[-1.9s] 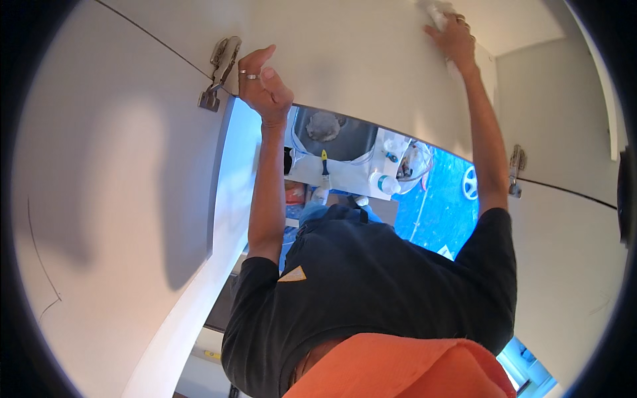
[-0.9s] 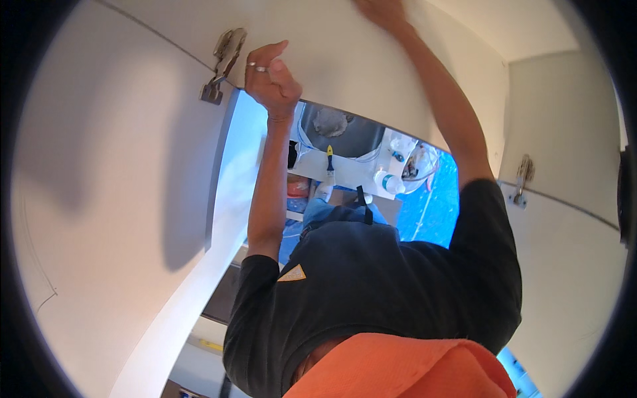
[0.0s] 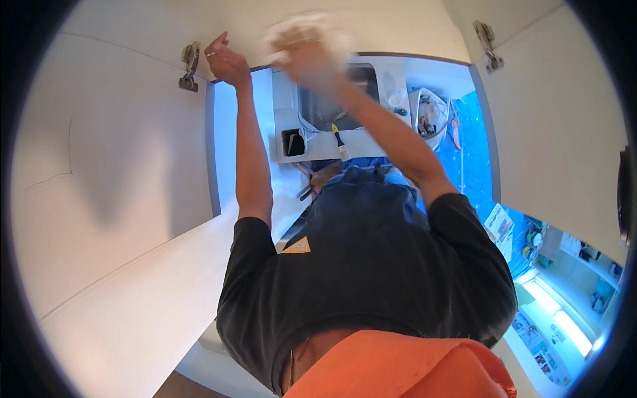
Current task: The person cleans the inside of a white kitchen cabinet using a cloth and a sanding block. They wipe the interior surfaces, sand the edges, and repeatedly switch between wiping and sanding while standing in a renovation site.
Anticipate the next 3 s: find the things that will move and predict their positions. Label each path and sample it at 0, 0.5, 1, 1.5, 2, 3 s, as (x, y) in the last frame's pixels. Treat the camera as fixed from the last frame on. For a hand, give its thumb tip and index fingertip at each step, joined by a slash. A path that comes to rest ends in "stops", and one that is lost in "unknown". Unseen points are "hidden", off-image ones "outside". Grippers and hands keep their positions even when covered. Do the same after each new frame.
white round wiping cloth, soiled: (312, 40) (441, 57) (414, 159) (424, 161) (419, 178) (398, 157)
left hand: (220, 45)/(227, 36) (275, 115)/(285, 106) (394, 142)/(392, 139) (414, 156)/(411, 147) (407, 175)/(405, 169) (391, 157)/(390, 151)
right hand: (283, 61)/(281, 42) (430, 71)/(431, 60) (437, 147)/(421, 145) (447, 155)/(435, 153) (432, 170)/(427, 166) (422, 155)/(412, 152)

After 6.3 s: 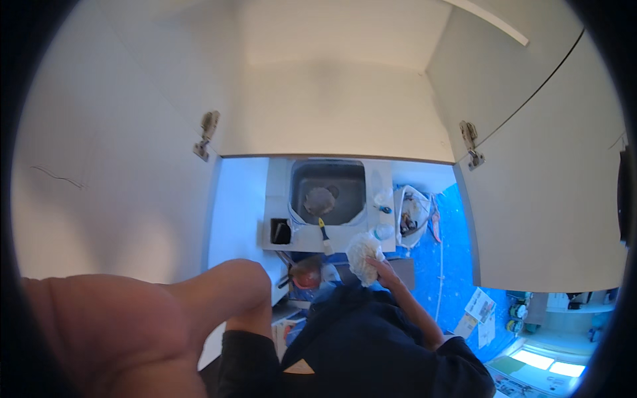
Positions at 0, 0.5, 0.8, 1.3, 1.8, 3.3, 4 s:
white round wiping cloth, soiled: (364, 257) (372, 259) (371, 255) (350, 237) (350, 237) (350, 237) hidden
right hand: (368, 257)/(365, 254) (377, 264)/(373, 263) (372, 257)/(369, 259) (382, 276)/(383, 273) (410, 273)/(410, 268) (468, 319)/(465, 319) (511, 288)/(509, 287)

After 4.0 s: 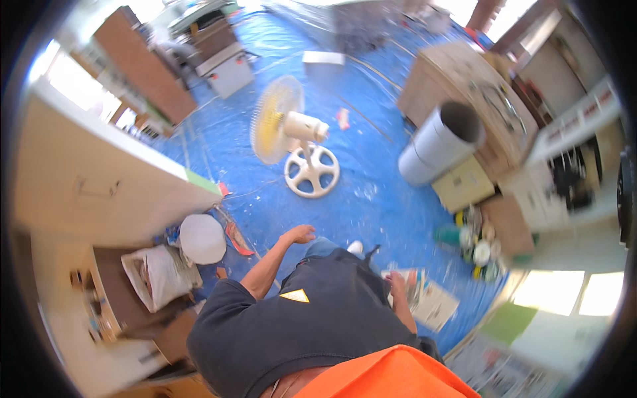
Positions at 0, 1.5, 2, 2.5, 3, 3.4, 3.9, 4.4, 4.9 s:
left hand: (313, 238)/(313, 231) (303, 81)/(304, 86) (255, 53)/(254, 57) (248, 39)/(248, 42) (253, 29)/(255, 31) (244, 21)/(246, 25) unknown
right hand: (393, 271)/(391, 269) (358, 46)/(359, 49) (317, 40)/(317, 44) (296, 19)/(296, 20) (250, 3)/(250, 5) (242, 10)/(243, 12) (208, 19)/(208, 20) (196, 21)/(195, 23) (217, 17)/(217, 18)

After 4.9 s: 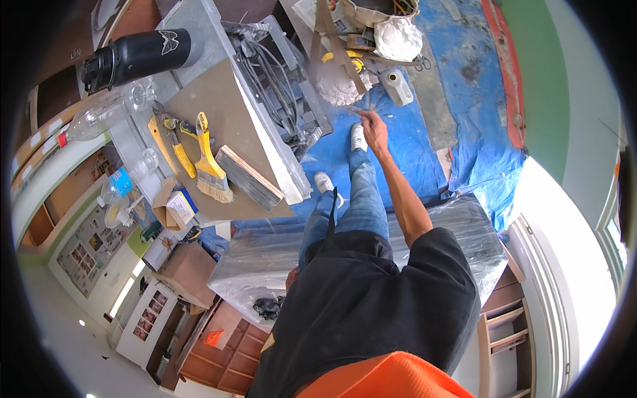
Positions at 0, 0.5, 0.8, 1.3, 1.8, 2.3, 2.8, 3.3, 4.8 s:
dark gray sanding block: hidden hidden hidden hidden hidden (373, 49) (415, 38) (202, 260) (168, 186)
clean white round rag: (398, 39) (398, 39) (398, 39) (395, 39) (334, 50) (343, 75) (343, 75) hidden hidden
right hand: (363, 116)/(362, 113) (416, 78)/(422, 74) (416, 55)/(421, 56) (412, 47)/(414, 47) (344, 50)/(347, 46) (383, 43)/(383, 37) (423, 61)/(418, 52) (209, 261)/(209, 258) (167, 190)/(171, 186)

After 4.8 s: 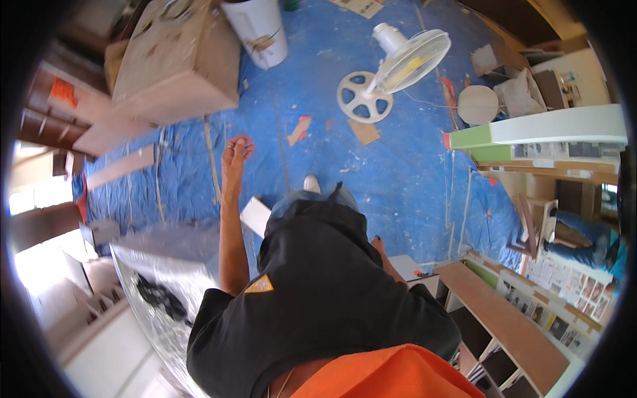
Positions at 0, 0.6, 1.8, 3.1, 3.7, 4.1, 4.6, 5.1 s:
dark gray sanding block: (378, 240) outside (436, 24) (510, 55) (558, 60) hidden hidden (613, 121)
left hand: (242, 141)/(247, 137) (297, 5)/(299, 3) outside (526, 17)/(527, 20) (560, 44)/(561, 47) (594, 76)/(595, 78) unknown
right hand: (374, 232)/(373, 230) outside (436, 22)/(434, 24) (510, 52)/(511, 56) (557, 57)/(561, 64) unknown

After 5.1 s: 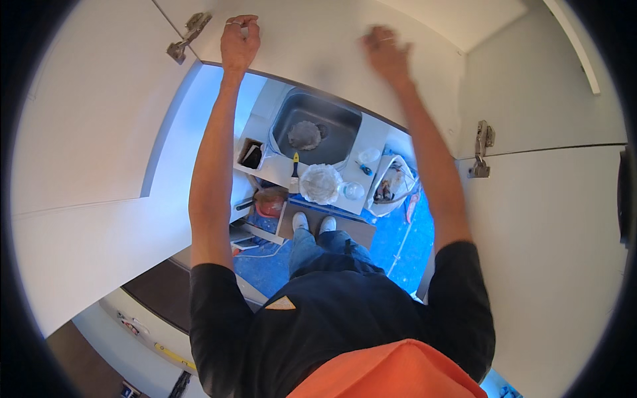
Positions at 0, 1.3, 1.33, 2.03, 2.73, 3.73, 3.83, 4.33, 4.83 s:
dark gray sanding block: (378, 37) (334, 40) (355, 29) (360, 7) (357, 9) (300, 25) (291, 29) (295, 8) outside
left hand: (254, 21)/(254, 17) (254, 29)/(256, 24) (253, 29)/(255, 24) (247, 28)/(251, 22) (246, 30)/(249, 24) (237, 32)/(243, 28) (237, 33)/(242, 28) (237, 33)/(242, 28) (243, 35)/(244, 29)
right hand: (345, 50)/(358, 32) (347, 36)/(360, 25) (348, 34)/(362, 24) (332, 19)/(343, 9) (334, 20)/(347, 11) (296, 33)/(298, 14) (288, 36)/(293, 17) (286, 20)/(293, 5) (282, 11)/outside

